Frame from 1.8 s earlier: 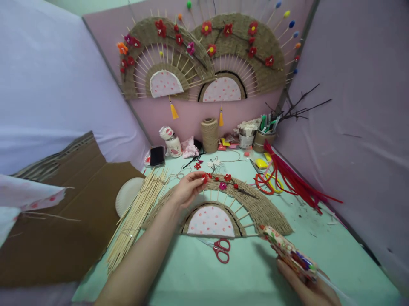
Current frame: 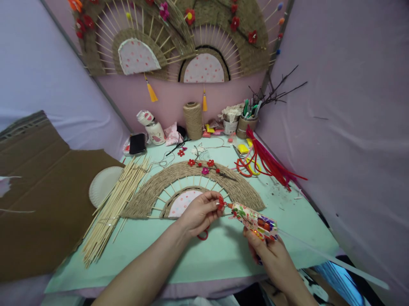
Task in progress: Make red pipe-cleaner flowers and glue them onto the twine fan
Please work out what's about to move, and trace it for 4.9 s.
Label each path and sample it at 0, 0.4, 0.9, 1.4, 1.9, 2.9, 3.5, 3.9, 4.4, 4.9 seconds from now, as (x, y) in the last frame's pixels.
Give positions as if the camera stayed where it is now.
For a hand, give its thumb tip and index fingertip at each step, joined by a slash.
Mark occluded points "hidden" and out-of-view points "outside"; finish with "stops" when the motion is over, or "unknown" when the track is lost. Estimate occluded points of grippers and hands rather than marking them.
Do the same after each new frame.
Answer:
floral-patterned hot glue gun: (254, 222) (253, 222) (264, 222) (264, 221) (263, 221) (263, 222) (263, 223) (270, 226) (290, 204) (297, 212)
red pipe-cleaner flower: (220, 204) (221, 202) (223, 171) (225, 173) stops
left hand: (224, 202)/(220, 198) (225, 202)/(220, 198) (222, 168)/(224, 168) (224, 168)/(227, 170) (225, 168)/(228, 171) (230, 175)/(231, 172) (230, 179)/(229, 172) (217, 180)/(218, 171) (182, 193)/(183, 190) (186, 204)/(190, 200)
right hand: (247, 230)/(252, 254) (246, 231)/(252, 255) (256, 227)/(247, 229) (257, 225)/(249, 224) (255, 227)/(248, 224) (255, 227)/(248, 221) (255, 227)/(249, 220) (263, 230)/(258, 221) (293, 212)/(299, 203) (247, 188)/(248, 179)

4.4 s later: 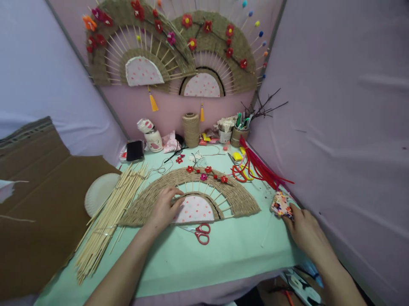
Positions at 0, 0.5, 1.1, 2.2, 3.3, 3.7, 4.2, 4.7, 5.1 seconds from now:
floral-patterned hot glue gun: (282, 206) (290, 212) stops
left hand: (183, 198)/(184, 195) (188, 208)/(192, 204) (221, 195)/(222, 191) stops
right hand: (285, 213)/(289, 204) (244, 191)/(244, 184) (229, 182)/(225, 170) (225, 179)/(223, 168) (227, 180)/(224, 168) (230, 176)/(226, 167) (227, 177)/(223, 168) stops

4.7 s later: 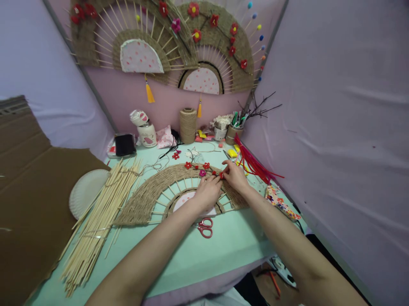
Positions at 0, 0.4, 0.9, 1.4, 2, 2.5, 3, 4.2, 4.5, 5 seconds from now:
left hand: (223, 190)/(223, 185) (223, 191)/(223, 186) (217, 172)/(218, 173) (222, 171)/(221, 170) (218, 179)/(220, 182) (218, 179)/(219, 182) (214, 183)/(218, 184) (147, 231)/(143, 219) (145, 229)/(140, 224) (145, 213)/(151, 208)
right hand: (226, 173)/(221, 164) (226, 173)/(221, 166) (228, 172)/(225, 172) (226, 172)/(223, 172) (221, 171)/(221, 170) (221, 172)/(222, 170) (233, 173)/(228, 173) (248, 187)/(247, 185) (249, 187)/(248, 183) (244, 219)/(239, 215)

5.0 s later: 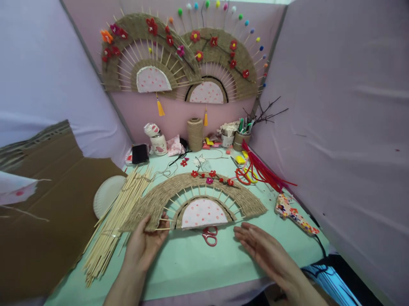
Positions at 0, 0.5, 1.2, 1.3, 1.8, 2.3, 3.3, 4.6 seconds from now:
red pipe-cleaner flower: (230, 182) (232, 186) (246, 134) (245, 136) (238, 138) (235, 135) (240, 139) (224, 138)
twine fan with polka-dot center, no tassel: (201, 195) (200, 203) (197, 147) (199, 149) (196, 152) (193, 149) (195, 149) (188, 152)
left hand: (153, 215)/(158, 211) (141, 232)/(147, 219) (140, 169)/(146, 162) (144, 169)/(149, 164) (186, 180)/(183, 176) (183, 173)/(182, 168) (188, 181)/(186, 178) (184, 178)/(184, 173)
right hand: (247, 227)/(243, 223) (244, 215)/(244, 214) (252, 163)/(241, 159) (250, 163)/(239, 160) (242, 160)/(234, 158) (205, 174)/(208, 164) (206, 173)/(208, 165) (199, 176)/(201, 171)

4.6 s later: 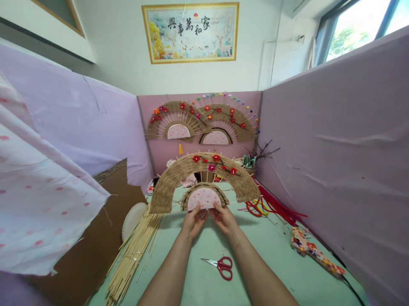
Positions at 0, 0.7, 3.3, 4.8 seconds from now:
red pipe-cleaner flower: (233, 171) (231, 169) (233, 219) (238, 210)
twine fan with polka-dot center, no tassel: (204, 182) (203, 181) (199, 236) (210, 225)
left hand: (200, 204)/(200, 200) (200, 204)/(199, 201) (200, 255)/(197, 256) (202, 265)/(207, 261)
right hand: (213, 203)/(215, 199) (214, 202)/(216, 197) (211, 193)/(214, 193) (238, 280)/(229, 280)

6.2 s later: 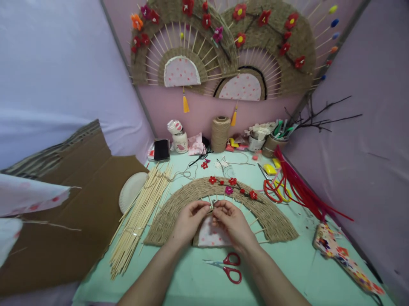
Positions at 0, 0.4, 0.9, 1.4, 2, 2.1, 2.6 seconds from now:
red pipe-cleaner flower: (253, 195) (253, 195) (253, 195) (253, 195) (255, 195) (256, 194) (244, 192)
small dark twig: (212, 206) (186, 185) (187, 192) (189, 190) (192, 187) (194, 184) (205, 200)
left hand: (211, 207)/(211, 206) (187, 190)/(189, 191) (180, 188)/(182, 186) (185, 191)/(187, 194) (193, 188)/(194, 187) (193, 189)/(195, 185) (202, 205)/(206, 204)
right hand: (212, 208)/(216, 206) (213, 202)/(215, 203) (207, 219)/(206, 221) (207, 224)/(204, 226) (231, 237)/(229, 239) (238, 236)/(236, 239) (248, 208)/(245, 208)

